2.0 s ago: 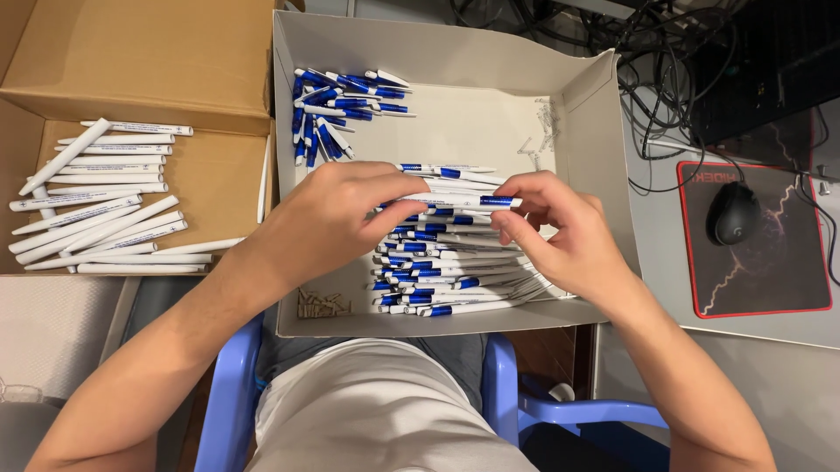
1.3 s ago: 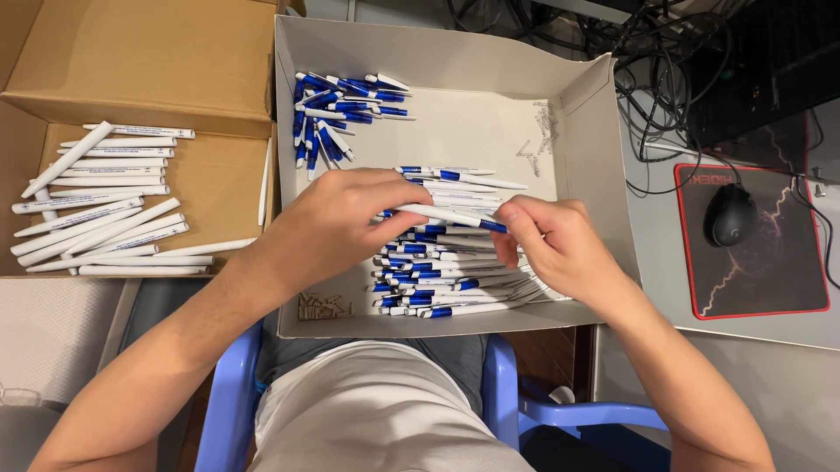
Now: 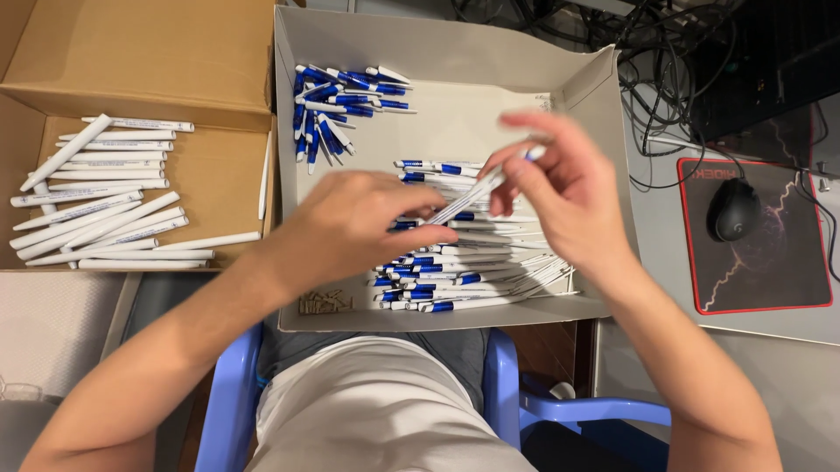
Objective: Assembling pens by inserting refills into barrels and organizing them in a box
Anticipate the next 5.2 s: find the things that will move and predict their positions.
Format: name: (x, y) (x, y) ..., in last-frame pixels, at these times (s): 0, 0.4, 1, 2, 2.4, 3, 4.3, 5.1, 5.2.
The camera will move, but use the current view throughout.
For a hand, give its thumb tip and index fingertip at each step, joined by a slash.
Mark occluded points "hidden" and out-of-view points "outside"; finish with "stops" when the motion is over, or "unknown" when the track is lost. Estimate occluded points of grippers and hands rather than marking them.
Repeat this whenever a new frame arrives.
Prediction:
white pen with blue grip: (479, 190) (477, 176) (460, 204) (467, 184) (480, 172) stops
thin white ink refill: hidden hidden hidden hidden hidden hidden (617, 124) (448, 133) (443, 131)
left hand: (448, 239)/(441, 212) (351, 125)/(349, 124) (307, 103)/(313, 113) (299, 127)/(329, 134) (310, 134)/(324, 139) (326, 127)/(336, 134) (308, 114)/(325, 124) (417, 128)/(425, 137) (408, 130)/(416, 139)
right hand: (506, 162)/(503, 130) (457, 177)/(433, 155) (446, 194)/(429, 187) (442, 195)/(439, 181) (494, 151)/(493, 160) (551, 224)/(552, 223) (610, 167)/(603, 163) (536, 153)/(552, 160) (547, 160)/(552, 163)

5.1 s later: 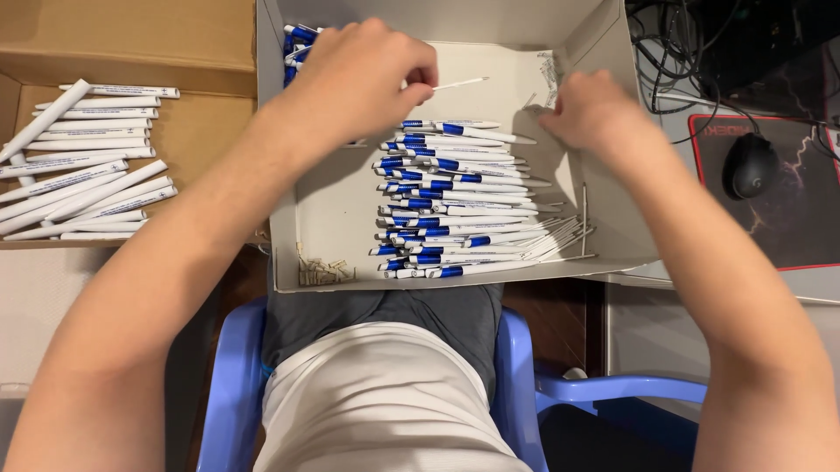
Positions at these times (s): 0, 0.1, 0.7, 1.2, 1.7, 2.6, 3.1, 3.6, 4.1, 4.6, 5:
thin white ink refill: (449, 87) (443, 84) (447, 105) (454, 98) (453, 101) (470, 110) (457, 101) (457, 109) (453, 117) (458, 121) (478, 117)
small metal spring: hidden hidden (528, 101) (506, 87) (498, 94) (495, 103) (479, 91) (477, 101) (471, 111) (466, 120) (512, 119)
left hand: (416, 81)/(425, 93) (407, 85)/(416, 96) (426, 106)/(430, 115) (433, 105)/(435, 105) (431, 104)/(432, 108) (450, 118)/(475, 108) (436, 108)/(456, 98) (442, 114)/(452, 110) (438, 116)/(446, 121) (456, 133)/(450, 119) (348, 122)/(354, 106)
right hand: (540, 115)/(557, 123) (552, 123)/(556, 128) (541, 104)/(541, 102) (517, 85)/(516, 95) (512, 98)/(512, 99) (489, 113)/(488, 103) (538, 87)/(536, 79) (489, 105)/(485, 98) (483, 103)/(489, 119) (471, 116)/(474, 125) (496, 126)/(510, 124)

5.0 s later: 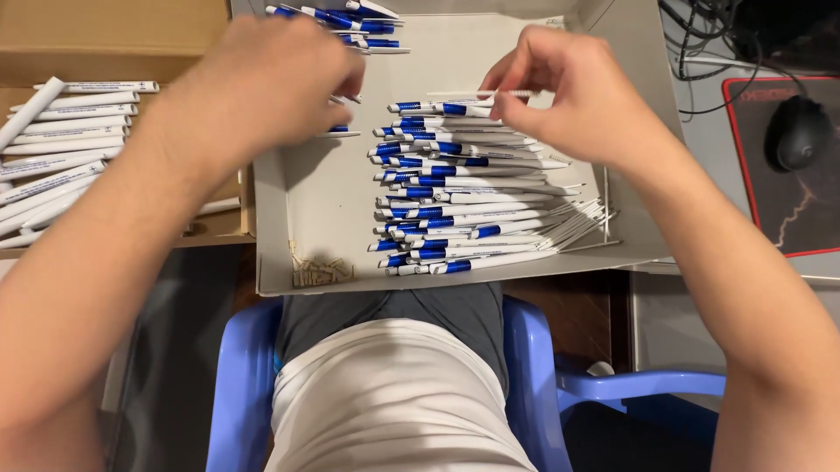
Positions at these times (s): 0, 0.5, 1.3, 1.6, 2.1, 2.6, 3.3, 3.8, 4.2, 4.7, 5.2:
thin white ink refill: (478, 93) (489, 126) (489, 91) (504, 91) (542, 60) (480, 97) (463, 133) hidden hidden hidden hidden
small metal spring: (517, 93) (521, 125) (529, 82) hidden hidden hidden hidden hidden hidden hidden hidden
white pen barrel: (215, 206) (215, 206) (215, 206) (206, 211) (165, 56) (408, 109) (420, 138) (412, 152) (397, 81) (376, 68) (405, 101)
blue and white pen top: (333, 128) (333, 128) (333, 128) (333, 128) (333, 128) hidden hidden hidden hidden hidden outside
left hand: (337, 110)/(343, 92) (311, 119)/(320, 129) (190, 137)/(182, 144) (204, 212)/(202, 205) (191, 61)/(168, 56) (412, 116)/(421, 103) (429, 144)/(430, 132) (430, 143)/(433, 134) (401, 74)/outside (381, 51)/outside (416, 90)/(440, 36)
right hand: (498, 102)/(514, 99) (495, 137)/(521, 132) (524, 98)/(509, 99) (518, 100)/(510, 104) (519, 63)/(512, 86) (496, 103)/(466, 92) (487, 141)/(453, 128) (548, 45)/(525, 17) (402, 106)/(412, 115) (325, 140)/(324, 143) (521, 15)/outside

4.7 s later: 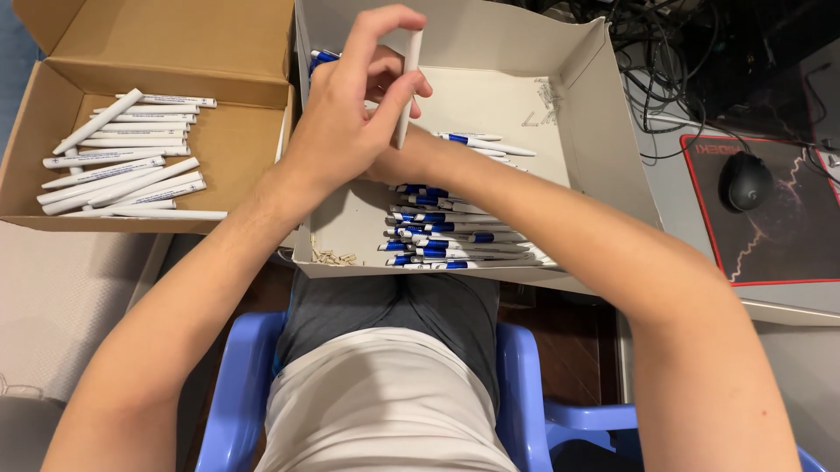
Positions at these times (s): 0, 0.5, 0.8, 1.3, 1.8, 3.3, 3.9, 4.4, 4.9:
white pen barrel: (408, 87) (427, 115) (432, 141) (438, 145) (435, 141) (430, 139) stops
blue and white pen top: hidden (521, 51) (521, 94) (499, 122) (496, 134) (490, 133) (488, 142) stops
left hand: (413, 74)/(418, 24) (435, 106)/(455, 68) (447, 136)/(455, 110) (448, 147)/(448, 139) (446, 148)/(452, 126) (444, 145)/(441, 143) stops
right hand: (351, 152)/(350, 156) (515, 62)/(509, 30) (517, 98)/(528, 82) (492, 134)/(502, 114) (488, 132)/(493, 138) (493, 132)/(498, 163) (491, 141)/(491, 147) (487, 150)/(486, 136) (487, 151)/(488, 135)

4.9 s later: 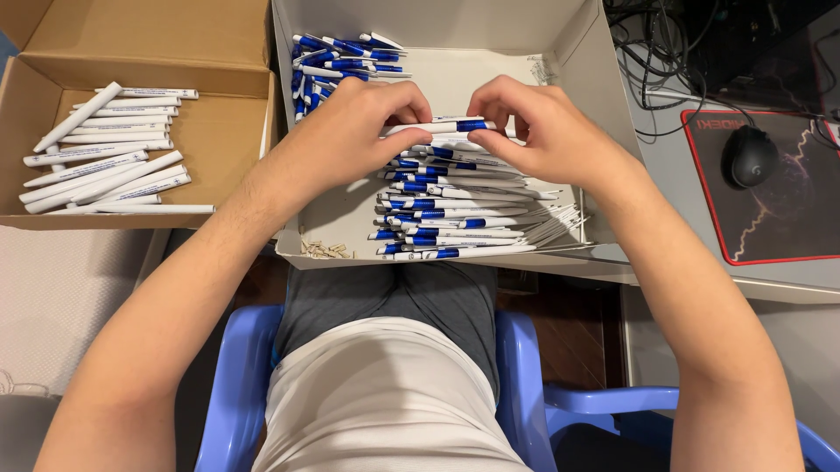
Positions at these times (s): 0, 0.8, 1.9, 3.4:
white pen barrel: (412, 128) (413, 131) (419, 138) (494, 129)
blue and white pen top: (475, 126) (472, 131) (471, 138) (522, 38)
left hand: (429, 135)/(424, 130) (430, 138)/(425, 132) (430, 149)/(428, 136) (353, 147)/(364, 131)
right hand: (475, 135)/(475, 119) (478, 126)/(482, 141) (478, 131)/(474, 136) (516, 38)/(499, 14)

